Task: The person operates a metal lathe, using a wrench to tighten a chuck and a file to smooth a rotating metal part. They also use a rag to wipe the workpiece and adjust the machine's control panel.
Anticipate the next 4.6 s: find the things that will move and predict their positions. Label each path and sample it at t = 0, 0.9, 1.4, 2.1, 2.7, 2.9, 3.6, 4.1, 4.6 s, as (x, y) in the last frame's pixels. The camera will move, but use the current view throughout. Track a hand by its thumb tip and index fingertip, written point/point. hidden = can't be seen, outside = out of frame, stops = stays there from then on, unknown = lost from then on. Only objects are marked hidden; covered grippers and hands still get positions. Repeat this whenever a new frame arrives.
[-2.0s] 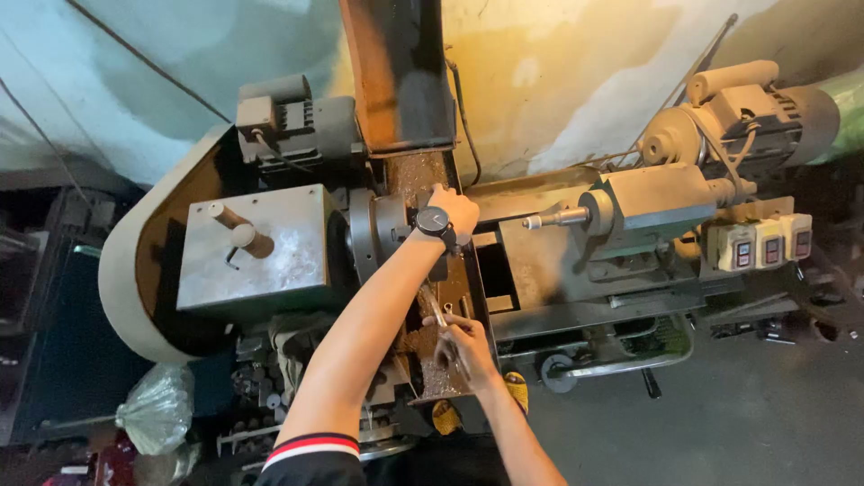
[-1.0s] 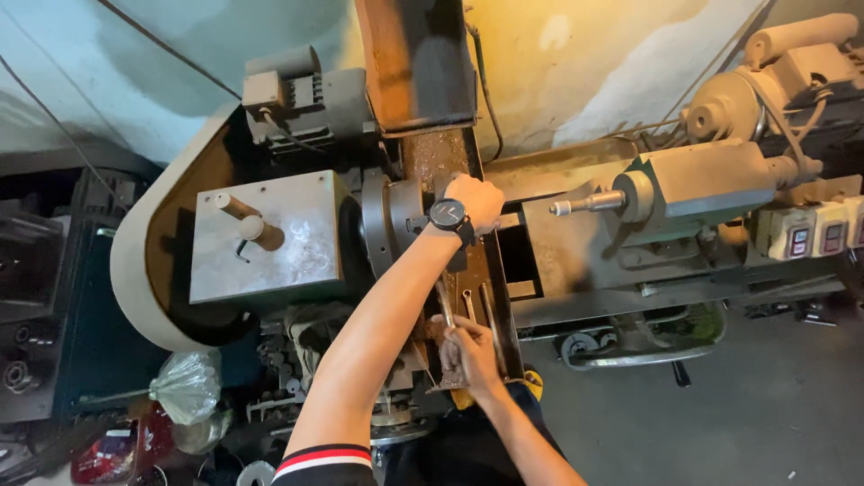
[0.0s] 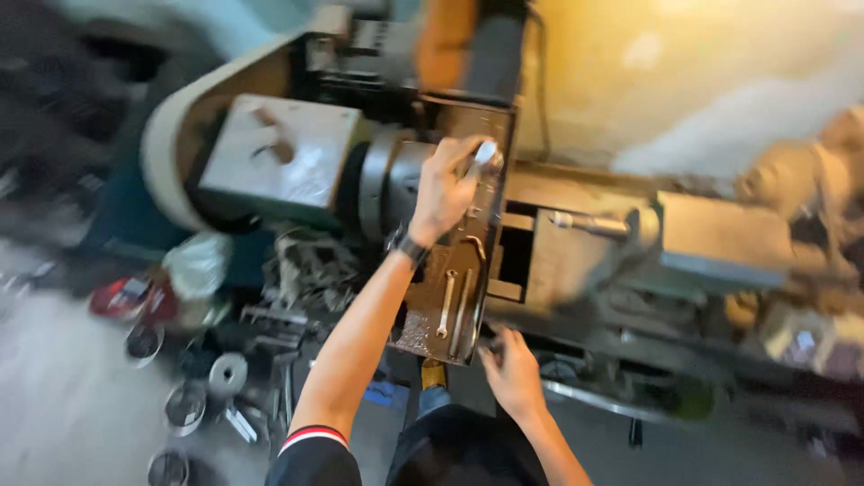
shiny splined steel plug: (485, 155) hidden hidden hidden hidden hidden (435, 196) stops
green and grey hinged chuck guard: (470, 47) (470, 47) outside (448, 128) (470, 180) stops
large metal handwheel with crank: (607, 398) (607, 398) (607, 398) (549, 390) (589, 403) (573, 406) (630, 409) (642, 393) (704, 418)
grinding spindle carriage with motor and switches: (749, 250) (749, 250) (749, 250) (647, 263) (666, 267) (627, 260) (609, 259) (637, 220) (724, 242)
left hand: (488, 169)/(488, 143) (421, 53)/outside outside (406, 330)/(365, 304) (543, 391)/(540, 368) (637, 417)/(634, 392) (634, 427)/(629, 403) (669, 401)/(668, 381) (709, 310)/(711, 282)
right hand: (484, 352)/(495, 327) (508, 360)/(506, 346) (547, 382)/(552, 370) (581, 425)/(604, 416) (524, 413)/(522, 416) (569, 411)/(565, 406) (577, 417)/(573, 409) (676, 410)/(677, 408) (729, 321)/(782, 311)

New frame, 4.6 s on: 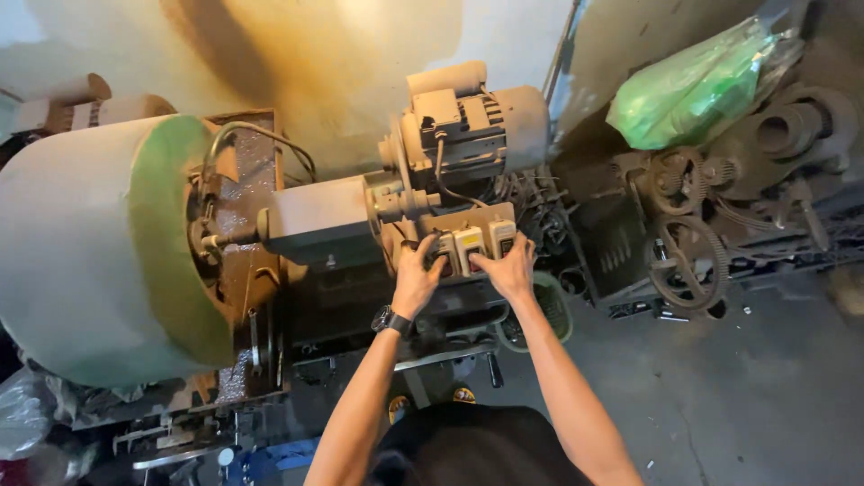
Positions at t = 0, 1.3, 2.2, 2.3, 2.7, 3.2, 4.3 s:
large metal handwheel with crank: (443, 355) (443, 355) (422, 361) (419, 360) (437, 363) (429, 365) (407, 367)
grinding spindle carriage with motor and switches: (385, 203) (385, 203) (375, 211) (371, 211) (378, 215) (385, 215) (365, 215)
left hand: (443, 258)/(433, 234) (386, 267)/(377, 237) (378, 268)/(359, 226) (378, 268)/(358, 226) (372, 273)/(355, 231) (386, 272)/(364, 229) (379, 272)/(351, 229)
right hand: (473, 259)/(511, 232) (517, 352)/(524, 355) (474, 376)/(483, 374) (436, 387)/(441, 385) (384, 394)/(388, 404) (491, 371)/(493, 377) (451, 381)/(452, 382)

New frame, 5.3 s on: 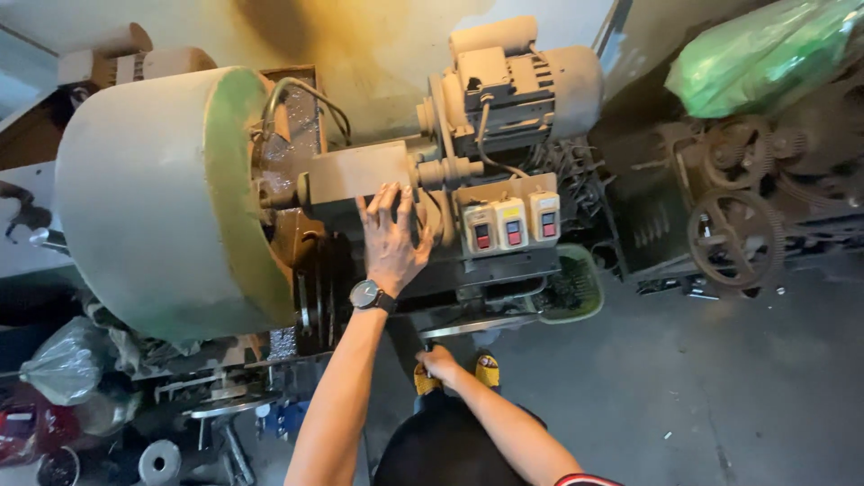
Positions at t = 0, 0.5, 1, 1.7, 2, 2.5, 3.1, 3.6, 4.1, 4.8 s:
grinding spindle carriage with motor and switches: (424, 173) (428, 171) (433, 167) (420, 165) (444, 164) (444, 164) (444, 164) (444, 164) (426, 212) (439, 224)
left hand: (429, 231)/(407, 188) (434, 229)/(416, 186) (434, 228)/(414, 186) (430, 241)/(407, 200) (466, 315)/(454, 279) (512, 302)/(510, 269) (500, 267)/(502, 227) (517, 278)/(500, 230) (447, 334)/(440, 313) (452, 320)/(450, 312)
right hand: (415, 354)/(418, 361) (507, 337)/(508, 341) (498, 340)/(505, 337) (487, 341)/(487, 343) (533, 337)/(537, 337) (545, 309)/(544, 307) (527, 270)/(535, 227) (539, 265)/(552, 235) (462, 361)/(472, 351) (526, 369)/(524, 371)

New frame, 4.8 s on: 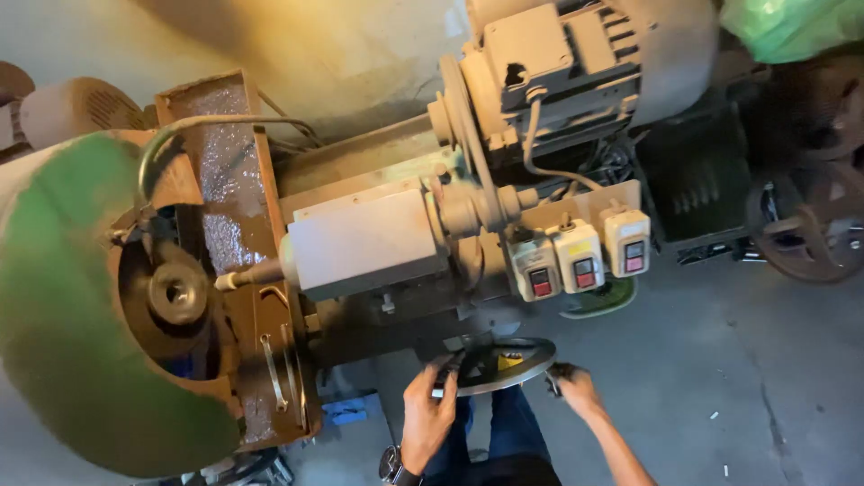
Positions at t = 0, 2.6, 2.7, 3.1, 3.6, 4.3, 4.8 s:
shiny splined steel plug: outside outside outside outside (84, 463) (209, 301) (172, 288)
green and grey hinged chuck guard: (88, 308) hidden (85, 128) stops
grinding spindle carriage with motor and switches: (443, 219) (411, 233) stops
round steel chuck: (171, 290) (171, 290) (171, 290) (171, 290) (171, 290) (62, 309) (74, 287)
right hand: (551, 373)/(550, 374) (273, 347)/(272, 330) (273, 345)/(271, 331) (197, 402)/(197, 393) (154, 458)/(142, 420) (226, 317)/(231, 294) (197, 309)/(200, 284)

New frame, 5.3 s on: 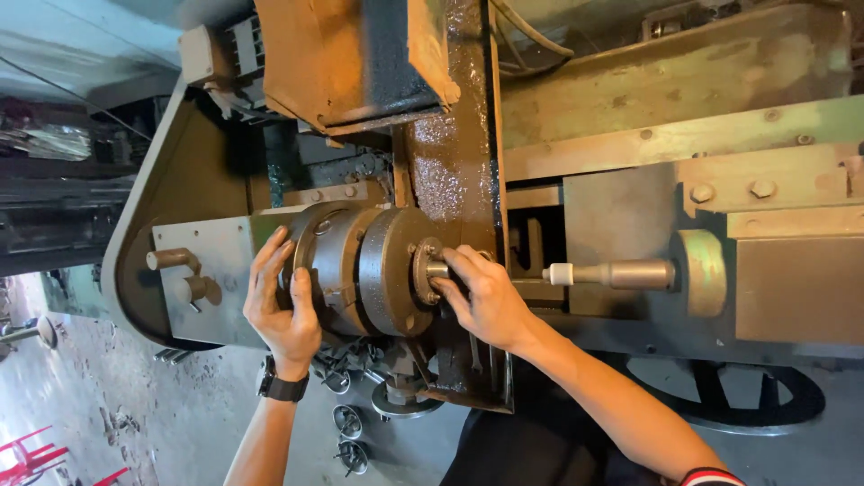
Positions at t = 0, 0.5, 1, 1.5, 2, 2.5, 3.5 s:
bent metal chuck wrench bar: (494, 356) (494, 356) (494, 356) (494, 356) (464, 324) (474, 342) (390, 408)
shiny splined steel plug: (439, 271) (436, 264) (424, 249) (410, 274) (374, 326) stops
round steel chuck: (365, 270) (361, 268) (359, 271) (348, 264) (339, 265) (351, 262) (331, 266)
left hand: (300, 267)/(290, 243) (299, 285)/(273, 250) (301, 281)/(273, 251) (286, 277)/(262, 245) (273, 278)/(242, 252) (283, 274)/(248, 244) (281, 295)/(232, 273)
right hand: (438, 284)/(439, 253) (441, 178)/(401, 193) (435, 180)/(394, 207) (425, 182)/(394, 201) (448, 317)/(454, 300) (472, 367)/(494, 343) (437, 451)/(415, 423)

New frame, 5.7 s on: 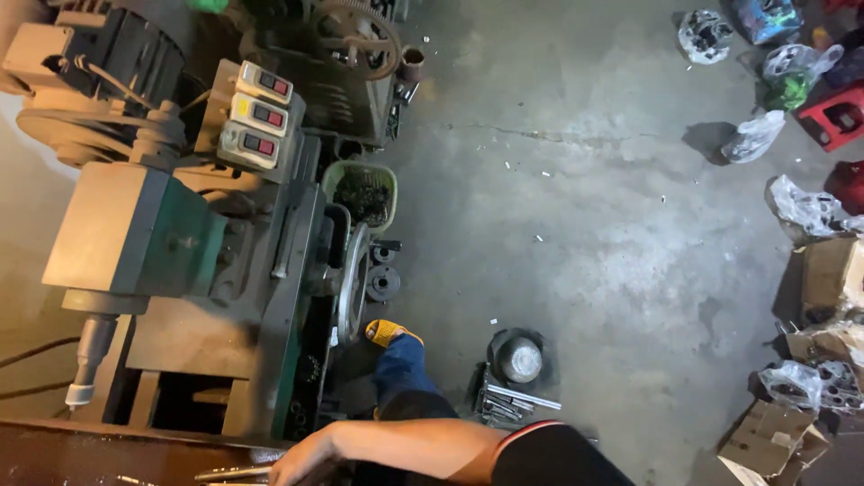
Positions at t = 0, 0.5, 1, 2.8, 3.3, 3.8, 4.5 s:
large metal handwheel with crank: (354, 283) (354, 283) (354, 283) (354, 283) (354, 283) (354, 283) (354, 334)
right hand: outside (240, 472)/(233, 458) outside outside outside (284, 365)/(278, 361) (277, 235)/(260, 196)

